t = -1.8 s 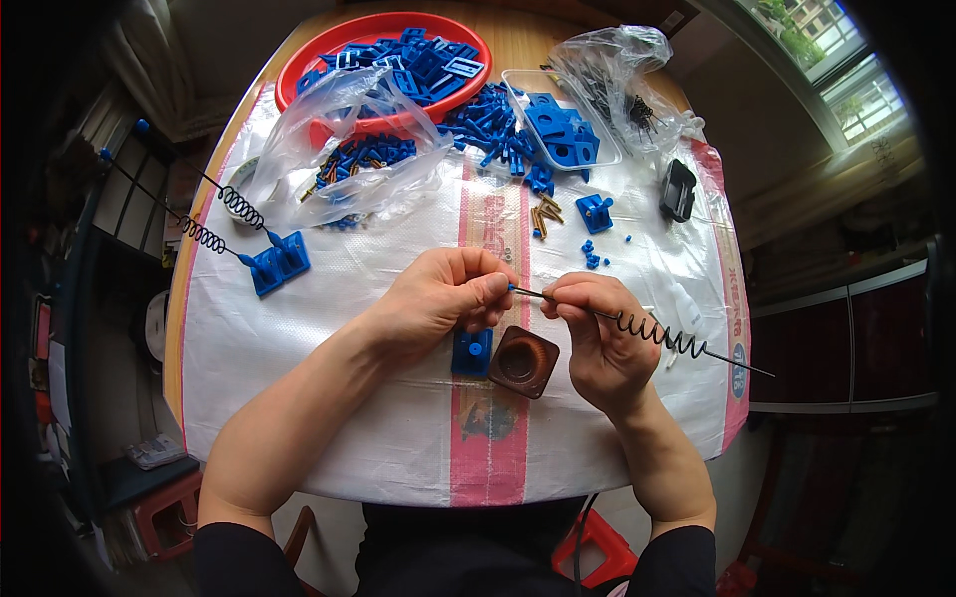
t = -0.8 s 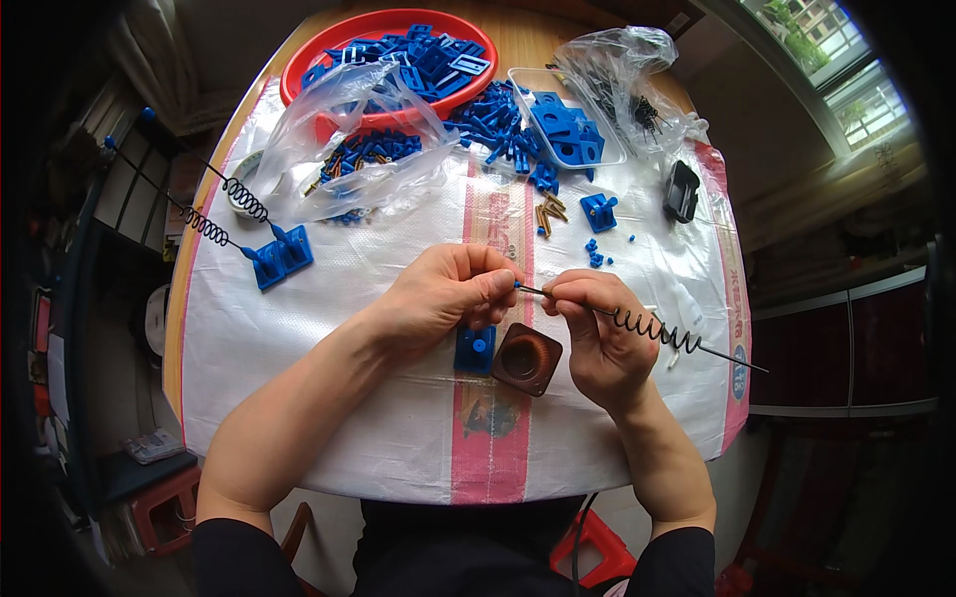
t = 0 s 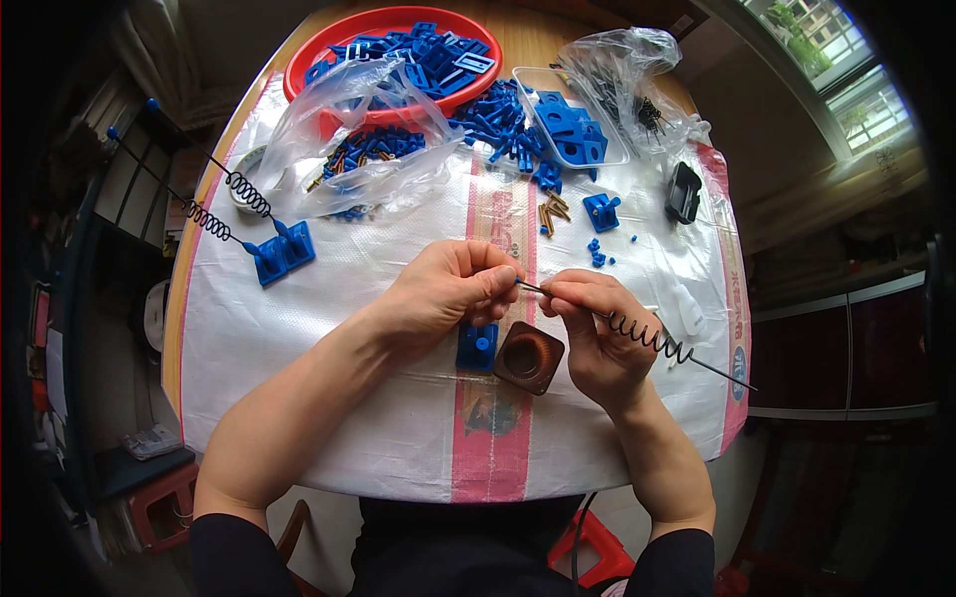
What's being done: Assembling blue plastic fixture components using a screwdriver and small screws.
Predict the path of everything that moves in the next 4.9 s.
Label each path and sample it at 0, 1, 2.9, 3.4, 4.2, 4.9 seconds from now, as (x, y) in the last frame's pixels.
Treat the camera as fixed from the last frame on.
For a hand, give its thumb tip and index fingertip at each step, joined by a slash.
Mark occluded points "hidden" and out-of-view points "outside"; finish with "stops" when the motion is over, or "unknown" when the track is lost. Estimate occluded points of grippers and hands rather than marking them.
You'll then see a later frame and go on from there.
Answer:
black coiled antenna wire: (639, 333) (638, 318) (649, 299) (646, 294) (648, 283) (633, 298)
right hand: (552, 304)/(558, 290) (557, 291)/(553, 276) (563, 284)/(564, 270) (562, 282)/(561, 267) (562, 276)/(563, 267) (553, 274)/(565, 270)

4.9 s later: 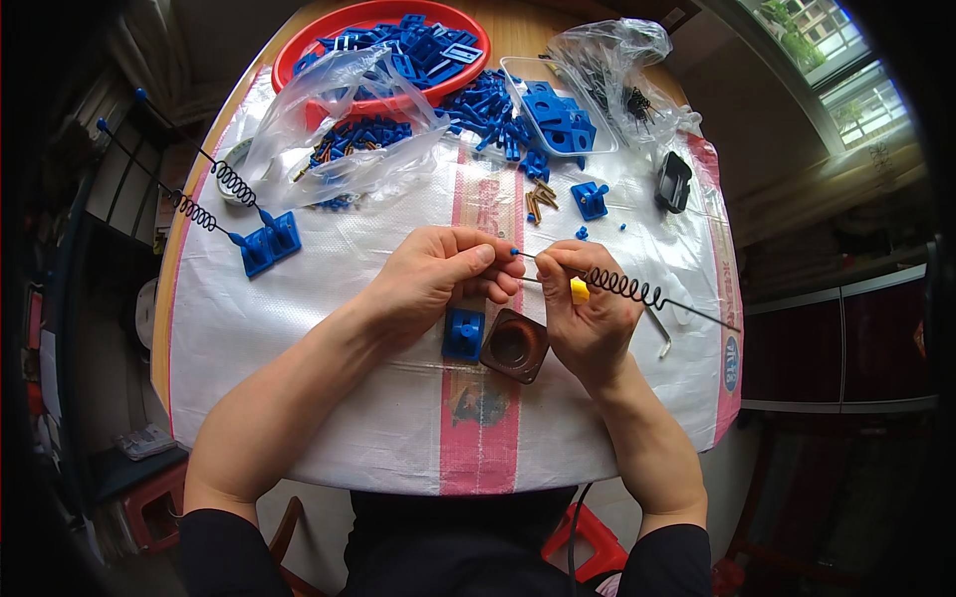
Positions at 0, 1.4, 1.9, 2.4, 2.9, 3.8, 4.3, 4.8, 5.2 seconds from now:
black coiled antenna wire: (621, 285) (618, 305) (619, 311) (617, 315) (609, 324) (610, 320) stops
right hand: (539, 261)/(551, 256) (543, 279)/(553, 269) (544, 282)/(556, 272) stops

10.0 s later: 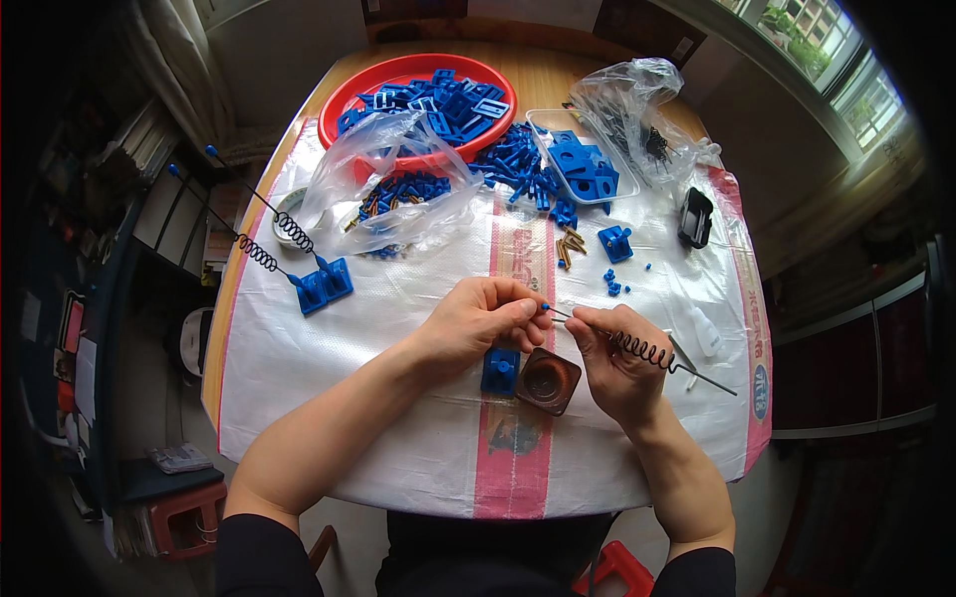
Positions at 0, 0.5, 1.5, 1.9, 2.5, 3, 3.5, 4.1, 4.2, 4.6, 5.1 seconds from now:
black coiled antenna wire: (641, 348) (642, 348) (641, 348) (641, 350) (641, 350) (641, 349) (641, 348) (656, 338) (657, 337) (661, 331) (663, 307)

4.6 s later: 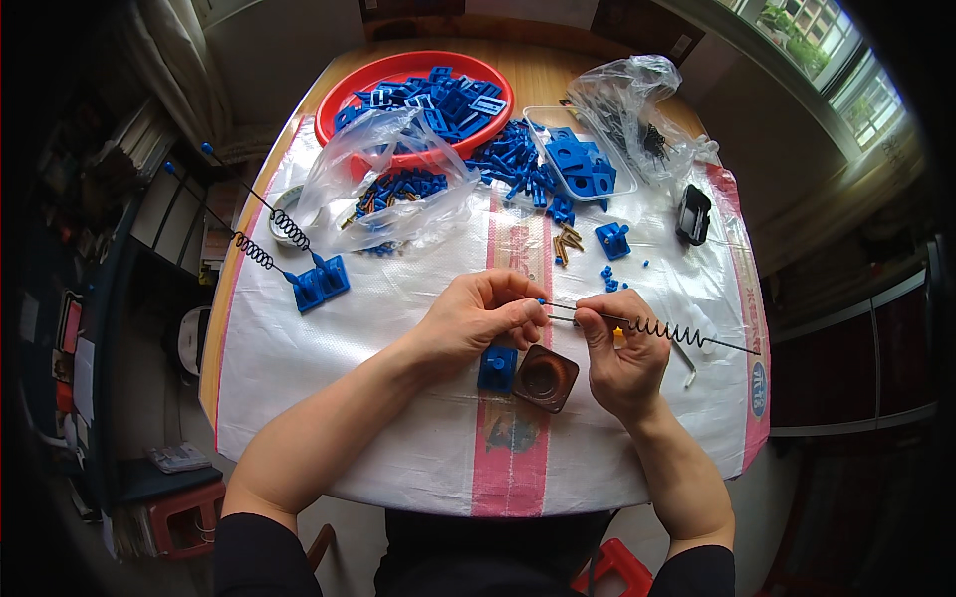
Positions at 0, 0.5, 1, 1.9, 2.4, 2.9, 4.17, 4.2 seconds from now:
black coiled antenna wire: (659, 328) (661, 304) (660, 310) (662, 303) (657, 316) stops

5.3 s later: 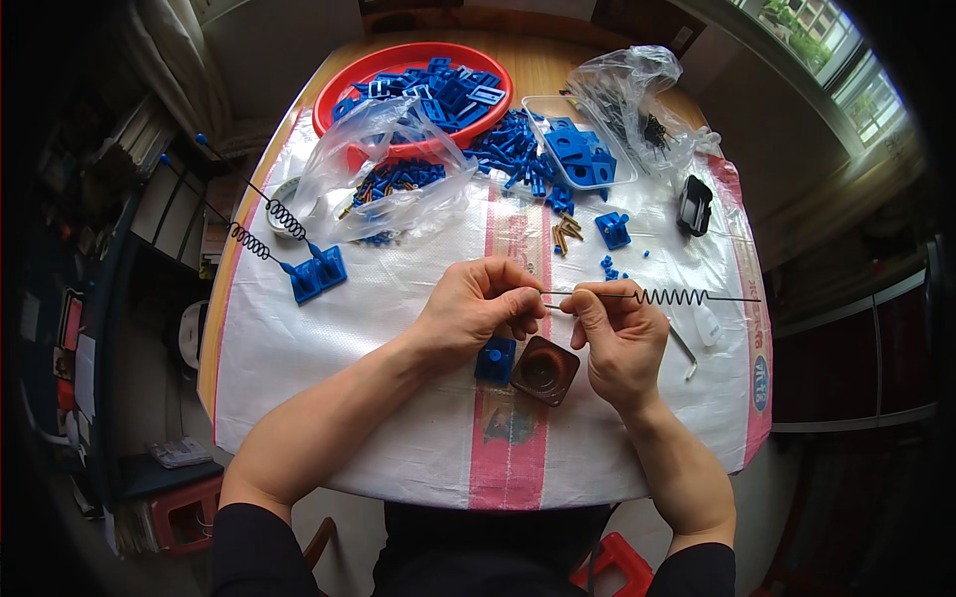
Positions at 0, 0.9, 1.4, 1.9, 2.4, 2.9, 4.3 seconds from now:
black coiled antenna wire: (660, 297) (662, 297) (690, 287) (603, 248) (537, 269) (526, 254) (589, 275)
small blue tip cap: hidden hidden (567, 294) (586, 355) (597, 378) hidden hidden
left hand: (536, 293)/(538, 291) (538, 292)/(539, 289) (529, 279)/(543, 265) (521, 268)/(537, 257) (494, 236)/(521, 227) (493, 243)/(510, 229) (542, 314)/(554, 306)
right hand: (578, 299)/(579, 294) (578, 299)/(581, 294) (617, 284)/(616, 282) (594, 299)/(577, 283) (565, 334)/(548, 317) (610, 287)/(596, 275) (588, 297)/(580, 258)

